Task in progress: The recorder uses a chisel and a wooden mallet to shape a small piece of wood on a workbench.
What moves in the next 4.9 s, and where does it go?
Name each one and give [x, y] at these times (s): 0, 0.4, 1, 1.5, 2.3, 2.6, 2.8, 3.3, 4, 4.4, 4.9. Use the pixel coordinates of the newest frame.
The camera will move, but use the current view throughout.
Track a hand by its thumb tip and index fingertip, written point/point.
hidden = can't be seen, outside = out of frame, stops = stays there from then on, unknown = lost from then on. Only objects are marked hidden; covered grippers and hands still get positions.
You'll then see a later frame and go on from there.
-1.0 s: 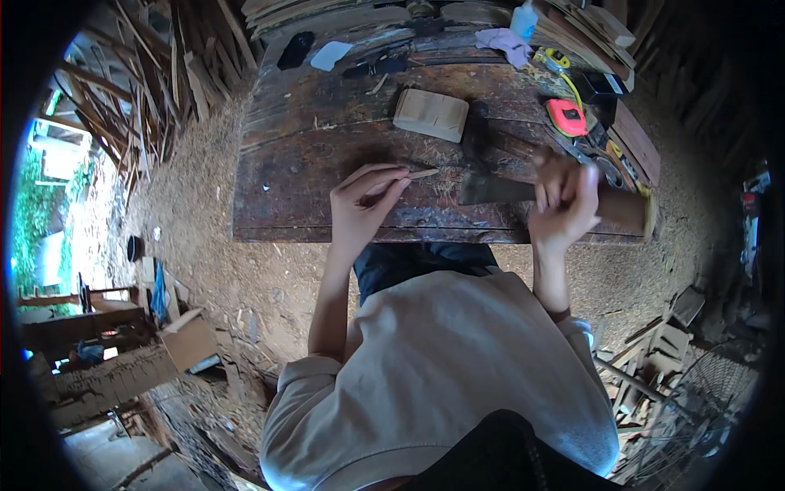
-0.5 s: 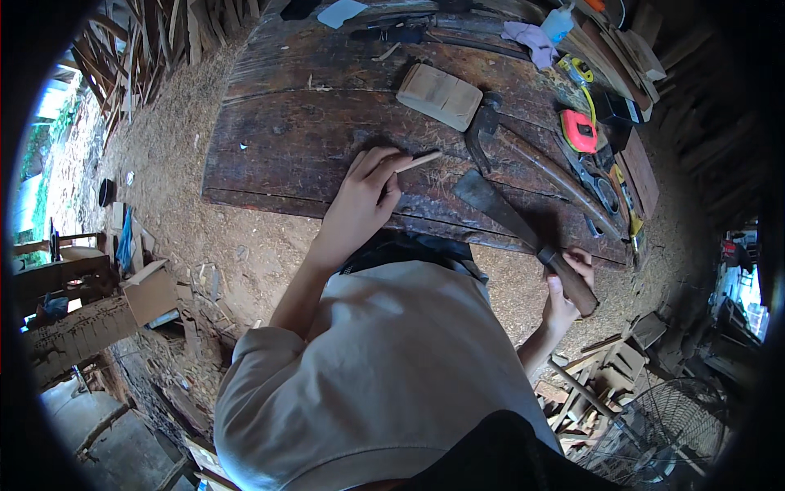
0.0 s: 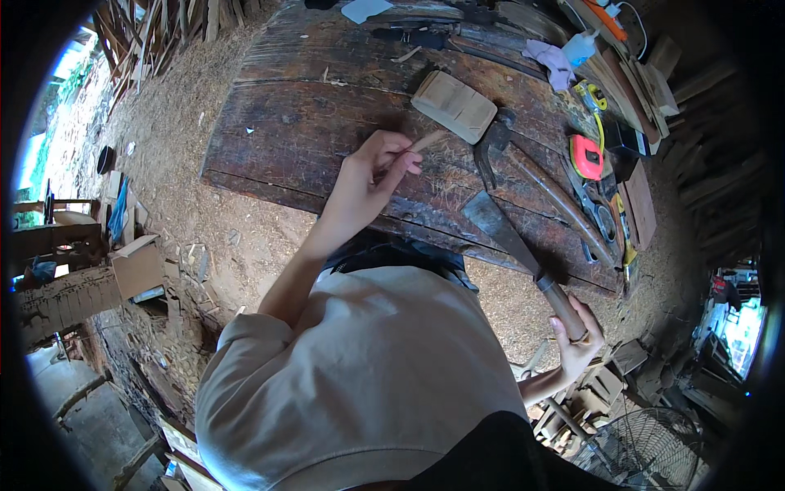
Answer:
wide-blade chisel with wooden handle: [527, 261] [517, 247] [490, 234] [478, 231] [463, 226] [461, 222] [469, 222] [460, 228] [454, 222] stops
small thin wooden stick: [421, 145] [422, 123] [453, 108] [483, 127] [457, 124] [437, 120] [425, 118] [425, 109] [438, 109] [454, 113] [454, 113]
left hand: [411, 160]/[411, 148] [412, 144]/[442, 129] [438, 122]/[470, 102] [469, 161]/[491, 123] [449, 149]/[460, 148] [439, 150]/[448, 164] [411, 130]/[443, 134] [417, 124]/[446, 107] [447, 164]/[448, 106] [452, 170]/[457, 113] [451, 167]/[457, 114]
right hand: [553, 318]/[572, 296] [530, 299]/[544, 285] [486, 285]/[465, 269] [476, 275]/[453, 259] [455, 269]/[443, 257] [454, 266]/[444, 254] [464, 266]/[444, 258] [457, 277]/[443, 258] [451, 269]/[443, 256] [447, 267]/[447, 248] [442, 266]/[447, 244]

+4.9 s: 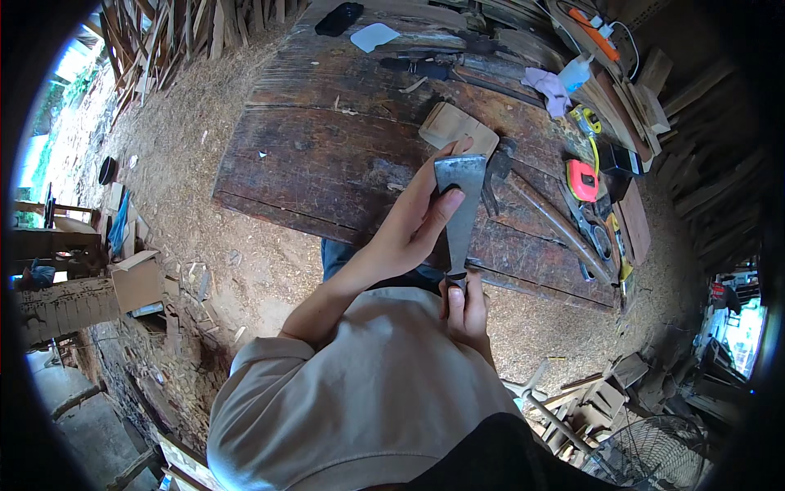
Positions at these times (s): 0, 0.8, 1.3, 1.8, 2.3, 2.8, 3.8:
wide-blade chisel with wooden handle: [457, 243] [498, 242] [536, 272] [550, 215] [531, 209] [532, 200] [540, 187]
small thin wooden stick: [461, 146] [426, 158] [414, 192] [431, 199] [447, 208] [455, 197] [458, 201]
left hand: [459, 197]/[463, 147] [425, 180]/[437, 148] [420, 204]/[430, 179] [437, 210]/[442, 212] [445, 212]/[445, 201] [455, 204]/[457, 189] [458, 210]/[456, 199]
right hand: [446, 288]/[451, 268] [491, 284]/[477, 262] [605, 291]/[549, 297] [544, 215]/[553, 208] [522, 168]/[528, 216] [505, 159]/[526, 209] [517, 142]/[518, 179]

